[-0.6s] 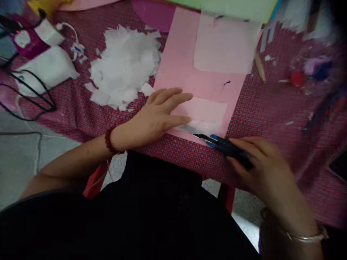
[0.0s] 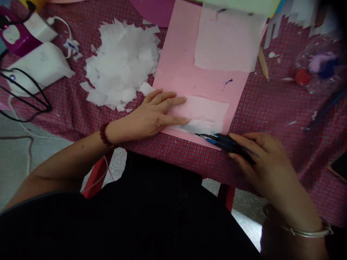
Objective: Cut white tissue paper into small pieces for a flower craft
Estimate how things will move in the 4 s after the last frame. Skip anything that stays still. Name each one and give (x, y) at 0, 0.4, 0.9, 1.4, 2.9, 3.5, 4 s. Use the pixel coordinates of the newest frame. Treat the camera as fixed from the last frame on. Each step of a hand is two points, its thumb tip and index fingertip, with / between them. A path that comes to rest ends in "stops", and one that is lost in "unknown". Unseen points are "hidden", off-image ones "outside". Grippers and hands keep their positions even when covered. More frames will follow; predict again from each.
blue and black utility knife: (222, 142) (222, 149) (214, 145) (209, 144) (206, 145) (224, 158) (246, 145)
left hand: (171, 122)/(184, 119) (170, 120)/(185, 122) (172, 121)/(186, 122) (170, 117)/(182, 121) (170, 118)/(172, 117) (169, 115)/(173, 117) (177, 127)/(177, 127)
right hand: (230, 151)/(229, 136) (229, 161)/(228, 144) (222, 157)/(218, 139) (217, 155)/(216, 139) (212, 154)/(212, 142) (223, 168)/(229, 157) (238, 160)/(252, 151)

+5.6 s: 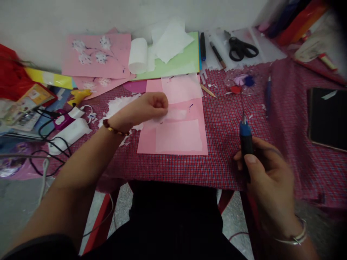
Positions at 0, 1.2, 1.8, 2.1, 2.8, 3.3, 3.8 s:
blue and black utility knife: (246, 137) hidden (221, 152) (224, 153) (224, 153) (223, 151) (232, 146)
rectangular white tissue sheet: (179, 136) (179, 136) (179, 136) (176, 138) (176, 138) (176, 139) (172, 140)
narrow white tissue strip: (173, 116) (163, 99) stops
left hand: (167, 113)/(164, 113) (173, 144)/(171, 148) (169, 148)/(169, 152) (156, 150)/(162, 154) (149, 155)/(158, 157) (155, 149)/(156, 152) (149, 142)/(149, 144)

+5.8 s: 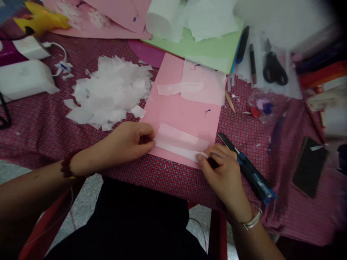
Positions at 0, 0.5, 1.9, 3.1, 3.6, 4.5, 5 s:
blue and black utility knife: (248, 170) (248, 170) (248, 170) (236, 169) (226, 174) (225, 176) (223, 172)
rectangular white tissue sheet: (181, 142) (182, 143) (180, 144) (196, 153) (195, 156) (182, 155) (182, 152)
left hand: (152, 142)/(147, 147) (155, 140)/(146, 145) (168, 182)/(176, 158) (187, 150)/(185, 155) (191, 152)/(185, 155) (200, 143)/(198, 148) (202, 140)/(207, 144)
right hand: (200, 154)/(203, 165) (198, 155)/(202, 165) (199, 182)/(196, 164) (243, 185)/(247, 168) (235, 186)/(231, 170) (236, 187)/(231, 172) (236, 184)/(231, 169)

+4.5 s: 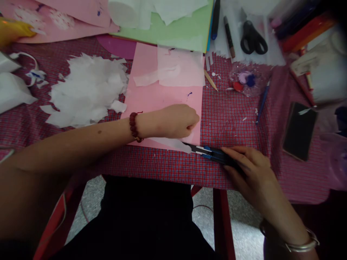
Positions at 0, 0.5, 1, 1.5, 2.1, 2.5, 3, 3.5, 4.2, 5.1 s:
blue and black utility knife: (216, 155) (214, 151) (218, 148) (221, 147) (221, 152) (225, 158) (221, 151) (216, 148) stops
rectangular white tissue sheet: (171, 142) (170, 139) (168, 133) (174, 131) (176, 132) (177, 134) (176, 132) (175, 132) (174, 138) (165, 137)
left hand: (186, 127)/(185, 132) (186, 123)/(193, 127) (189, 116)/(189, 123) (176, 160)/(197, 148) (175, 154)/(190, 130) (176, 154)/(190, 130) (175, 153)/(191, 136) (177, 154)/(193, 132) (182, 138)/(195, 138) (184, 134)/(183, 138)
right hand: (227, 163)/(220, 149) (226, 160)/(219, 147) (228, 156)/(221, 143) (230, 155)/(223, 141) (232, 163)/(226, 146) (236, 170)/(232, 151) (230, 161)/(224, 142) (227, 157)/(219, 142) (229, 159)/(222, 145) (228, 158)/(219, 143)

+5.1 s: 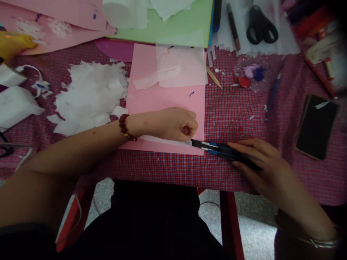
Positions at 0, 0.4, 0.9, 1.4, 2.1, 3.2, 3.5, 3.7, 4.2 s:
blue and black utility knife: (223, 151) (220, 149) (221, 159) (226, 163) (216, 155) (214, 161) (215, 160) (211, 158) (207, 156)
rectangular white tissue sheet: (168, 140) (169, 140) (175, 142) (171, 141) (168, 137) (169, 139) (169, 138) (169, 137) (165, 136)
left hand: (187, 137)/(186, 141) (188, 135)/(185, 139) (192, 140)/(185, 139) (194, 132)/(185, 137) (173, 135)/(173, 139) (172, 130)/(177, 136) (171, 129)/(177, 135) (171, 130)/(177, 135) (171, 134)/(171, 132)
right hand: (235, 159)/(224, 145) (232, 159)/(222, 145) (232, 168)/(223, 150) (236, 174)/(228, 155) (227, 164)/(219, 149) (225, 173)/(217, 155) (226, 173)/(219, 153) (222, 169)/(215, 151) (218, 167)/(210, 149)

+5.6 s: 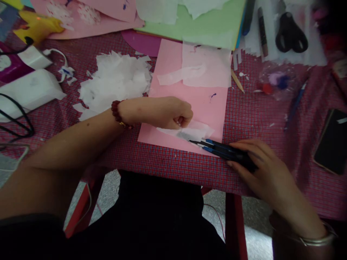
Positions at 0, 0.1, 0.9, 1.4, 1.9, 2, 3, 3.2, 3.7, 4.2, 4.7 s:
blue and black utility knife: (220, 149) (218, 148) (216, 159) (220, 163) (218, 157) (216, 156) (215, 148) (210, 147) (208, 148) (208, 150) (208, 160)
left hand: (176, 123)/(180, 130) (177, 124)/(180, 130) (177, 123)/(179, 130) (177, 123)/(180, 130) (176, 123)/(180, 129) (176, 123)/(180, 129) (165, 124)/(162, 128) (165, 125)/(162, 128) (172, 123)/(169, 128) (173, 124)/(169, 124) (173, 123)/(169, 124)
right hand: (229, 158)/(225, 145) (227, 157)/(221, 143) (226, 170)/(222, 154) (232, 174)/(227, 159) (225, 167)/(223, 153) (226, 167)/(223, 153) (227, 157)/(222, 143) (219, 157)/(214, 142) (217, 157)/(211, 144) (217, 158)/(209, 142) (218, 170)/(213, 156)

